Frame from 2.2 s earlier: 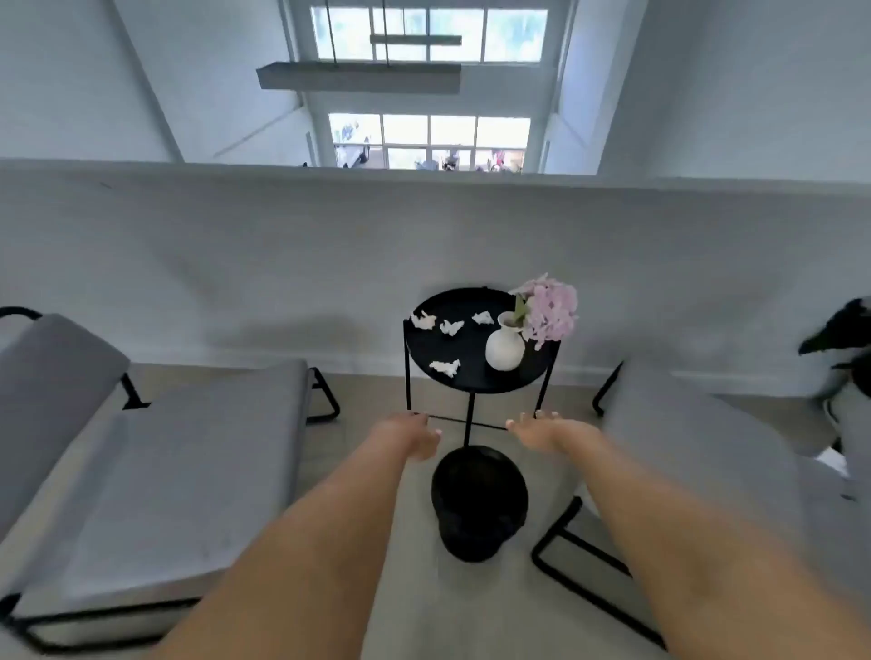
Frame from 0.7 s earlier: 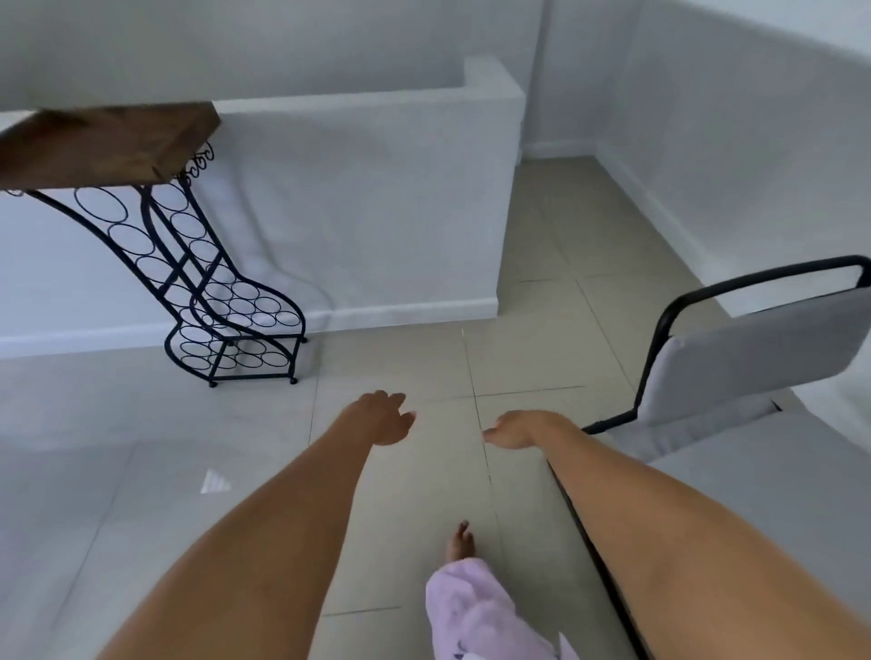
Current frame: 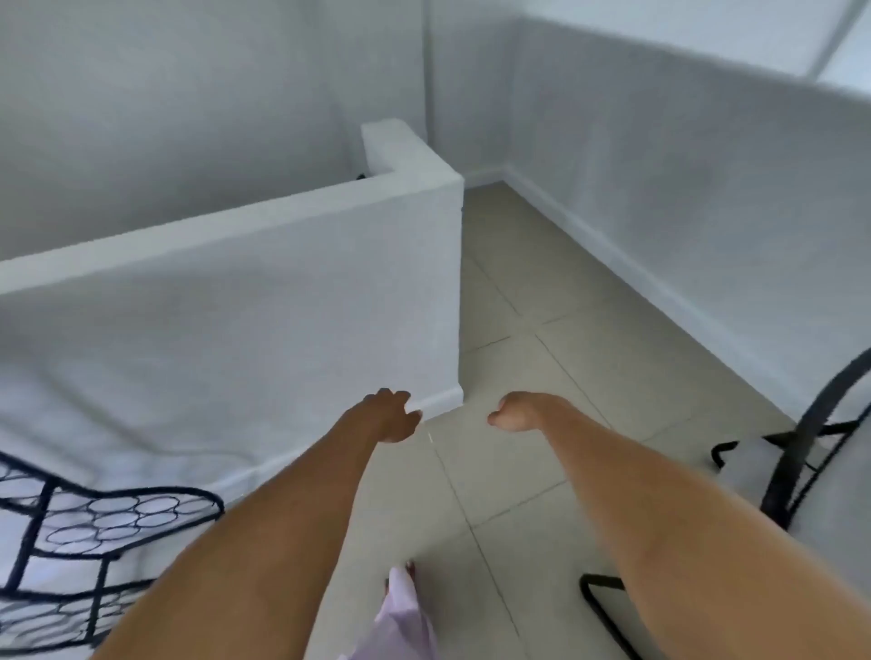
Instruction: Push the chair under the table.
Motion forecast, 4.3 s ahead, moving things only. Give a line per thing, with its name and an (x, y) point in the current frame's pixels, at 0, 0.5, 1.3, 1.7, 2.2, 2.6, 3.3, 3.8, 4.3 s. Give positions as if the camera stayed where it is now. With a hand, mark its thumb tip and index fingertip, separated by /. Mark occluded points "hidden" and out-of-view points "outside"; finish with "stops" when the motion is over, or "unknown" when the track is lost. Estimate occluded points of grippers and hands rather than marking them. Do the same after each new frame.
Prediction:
gray cushioned chair with black frame: (810, 504) (810, 504) (810, 504) (810, 504) outside outside outside outside outside
left hand: (420, 413)/(405, 391) (565, 314)/(566, 301) outside outside outside outside outside outside outside
right hand: (491, 416)/(504, 405) (657, 330)/(677, 340) outside outside (859, 492)/(827, 494) outside/(812, 490) outside outside outside

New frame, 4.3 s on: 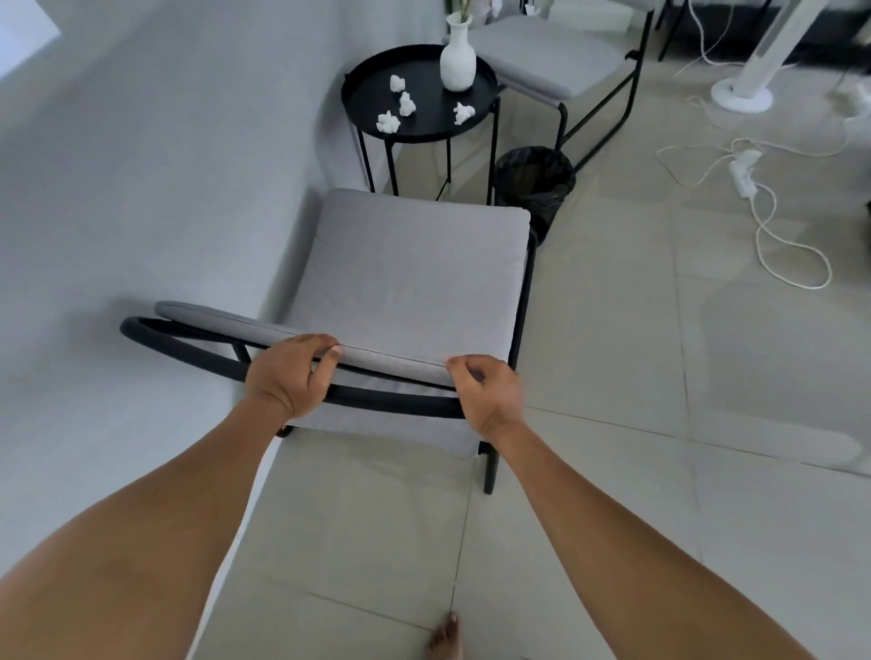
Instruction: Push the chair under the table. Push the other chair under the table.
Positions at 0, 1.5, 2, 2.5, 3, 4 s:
gray cushioned chair with black frame: (406, 293) (355, 277) stops
left hand: (337, 343)/(336, 338) (605, 264)/(584, 262) (772, 177)/(739, 185) (788, 61)/(759, 73) outside outside
right hand: (451, 355)/(454, 395) (690, 295)/(702, 275) (839, 207)/(836, 200) (862, 76)/(860, 77) outside outside

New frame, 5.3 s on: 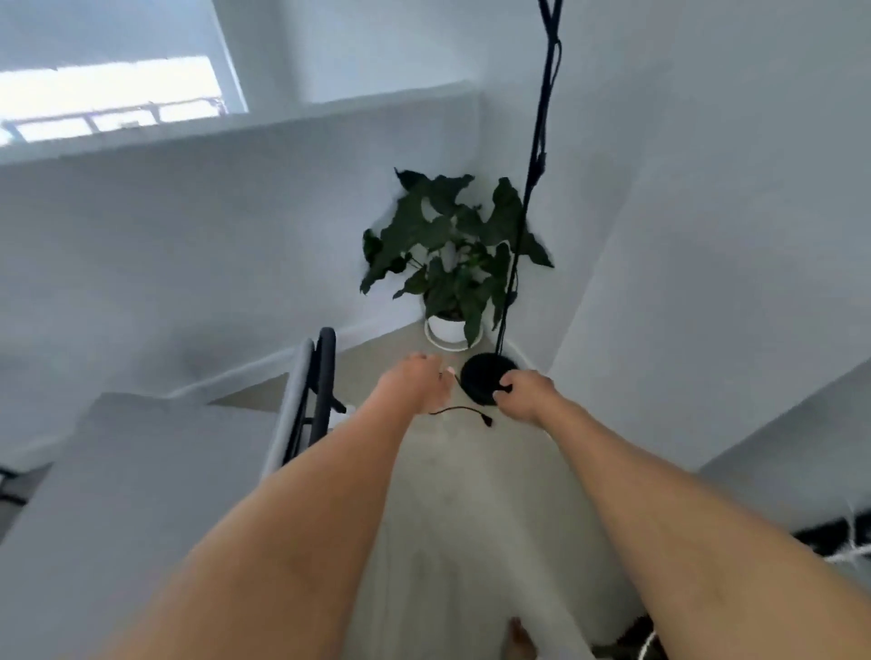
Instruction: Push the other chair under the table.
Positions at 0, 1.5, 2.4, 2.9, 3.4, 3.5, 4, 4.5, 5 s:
gray cushioned chair with black frame: (143, 497) (143, 497) (180, 520) (174, 517) (178, 474) (179, 468) (185, 430) (182, 439) (187, 425)
left hand: (449, 367)/(436, 356) (170, 637)/(163, 659) outside outside (213, 567)/(230, 566) (225, 542)/(236, 547) (266, 437)/(277, 450) (274, 428)/(265, 448) (270, 418)/(267, 427)
right hand: (496, 391)/(505, 382) (197, 566)/(172, 562) (273, 489)/(269, 492) (276, 476)/(283, 482) (277, 405)/(283, 416) (278, 389)/(286, 401) (280, 326)/(276, 345) (282, 347)/(263, 355) (281, 337)/(283, 336)

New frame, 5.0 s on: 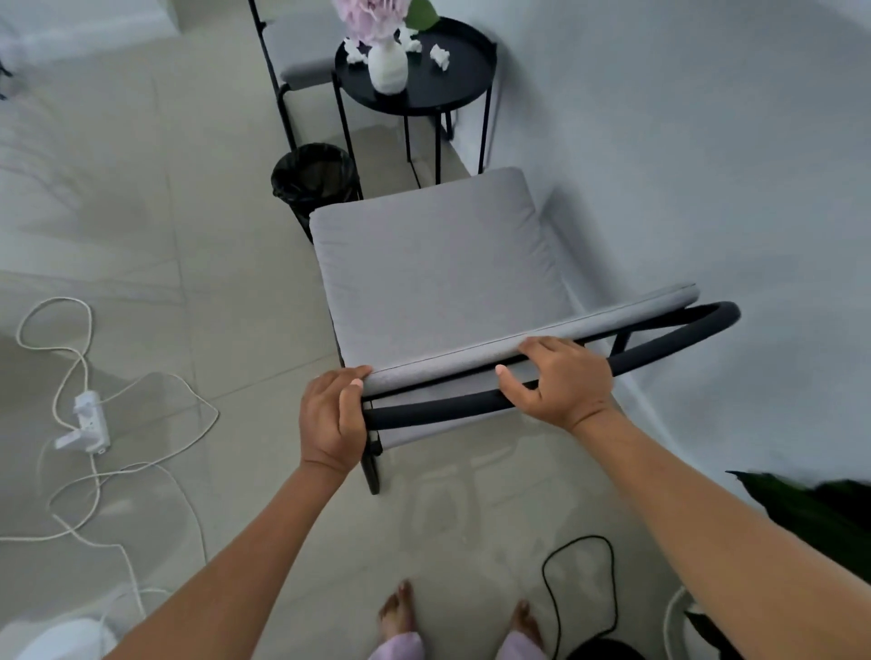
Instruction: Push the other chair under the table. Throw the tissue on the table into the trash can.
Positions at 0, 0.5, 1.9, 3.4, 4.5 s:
gray cushioned chair with black frame: (442, 286) (475, 274) (446, 236) (439, 207) (439, 207)
left hand: (347, 379)/(371, 374) (468, 358)/(467, 356) (415, 309)/(405, 316) (114, 184)/(115, 177) (169, 17)/(181, 21)
right hand: (502, 367)/(525, 366) (601, 319)/(610, 317) (534, 291)/(533, 279) (208, 177)/(225, 168) (226, 37)/(248, 44)

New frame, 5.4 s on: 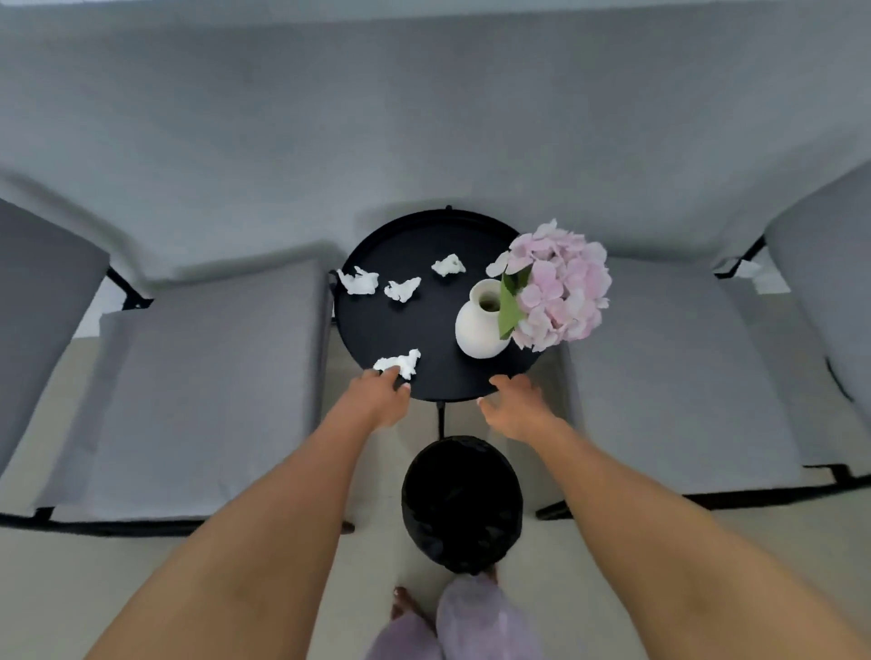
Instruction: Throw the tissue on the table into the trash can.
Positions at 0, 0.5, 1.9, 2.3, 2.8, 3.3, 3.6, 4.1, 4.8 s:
white vase with pink flower: (483, 324) (483, 324) (462, 224) (453, 212) (448, 213) stops
crumpled white tissue: (448, 265) (448, 265) (448, 265) (448, 265) (448, 265) (448, 265) (445, 266) (456, 292) (471, 467)
crumpled white tissue: (399, 363) (399, 363) (399, 363) (399, 363) (399, 363) (399, 363) (409, 358) (410, 366) (422, 424)
left hand: (405, 383)/(394, 364) (403, 341)/(389, 321) (405, 342)/(388, 315) (405, 341)/(388, 315) (404, 341)/(388, 315) (405, 325)/(388, 315) (417, 367)/(410, 349) (402, 375)/(406, 364) (414, 430)/(416, 414)
right hand: (479, 398)/(494, 378) (467, 350)/(508, 333) (439, 235)/(472, 224) (427, 222)/(458, 212) (424, 221)/(459, 208) (448, 277)/(456, 243) (454, 281)/(444, 261) (464, 292)/(456, 287) (481, 468)/(468, 449)

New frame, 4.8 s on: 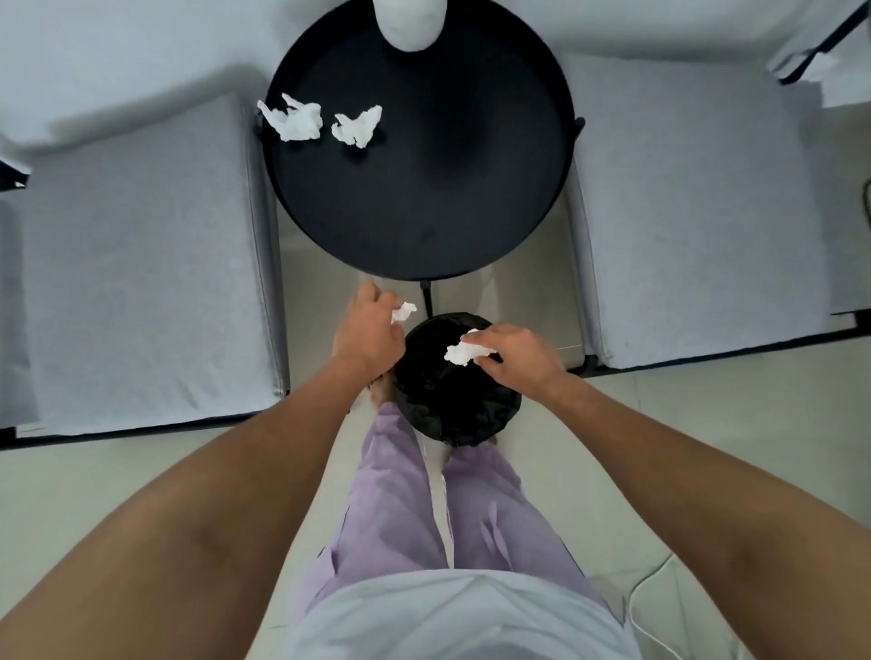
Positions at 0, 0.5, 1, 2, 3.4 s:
crumpled white tissue: (465, 351) (448, 375) (448, 375) hidden hidden
crumpled white tissue: (403, 313) (428, 350) (427, 358) hidden hidden
crumpled white tissue: (357, 127) (357, 127) (357, 127) (361, 151) (429, 383)
crumpled white tissue: (291, 120) (291, 120) (291, 120) (310, 150) (418, 360)
left hand: (394, 320)/(395, 300) (427, 359)/(420, 333) (365, 265)/(355, 249) (286, 152)/(303, 143) (398, 367)/(410, 356)
right hand: (479, 356)/(462, 335) (482, 301)/(476, 251) (477, 271)/(469, 238) (376, 144)/(378, 155) (480, 302)/(480, 250)

